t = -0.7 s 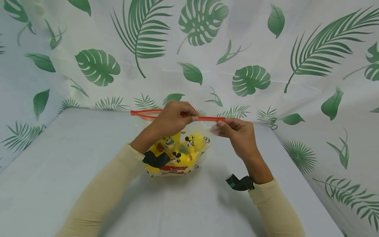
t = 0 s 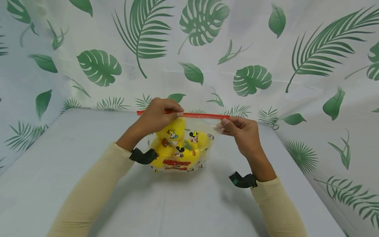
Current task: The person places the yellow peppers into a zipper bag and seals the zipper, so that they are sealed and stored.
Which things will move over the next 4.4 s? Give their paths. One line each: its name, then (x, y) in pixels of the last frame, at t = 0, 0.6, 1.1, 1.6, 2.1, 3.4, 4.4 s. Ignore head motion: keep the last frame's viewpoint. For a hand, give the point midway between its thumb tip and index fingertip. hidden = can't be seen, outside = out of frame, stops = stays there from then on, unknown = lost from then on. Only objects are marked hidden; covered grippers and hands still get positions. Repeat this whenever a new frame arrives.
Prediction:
clear cartoon-print zipper bag of yellow peppers: (181, 144) (182, 143) (184, 142) (185, 139) (187, 144) (184, 146) (185, 154)
left hand: (189, 114) (177, 113) (166, 110) (158, 106) (174, 144) (177, 135) (169, 134)
right hand: (228, 121) (231, 120) (234, 118) (234, 118) (235, 117) (209, 138) (212, 147)

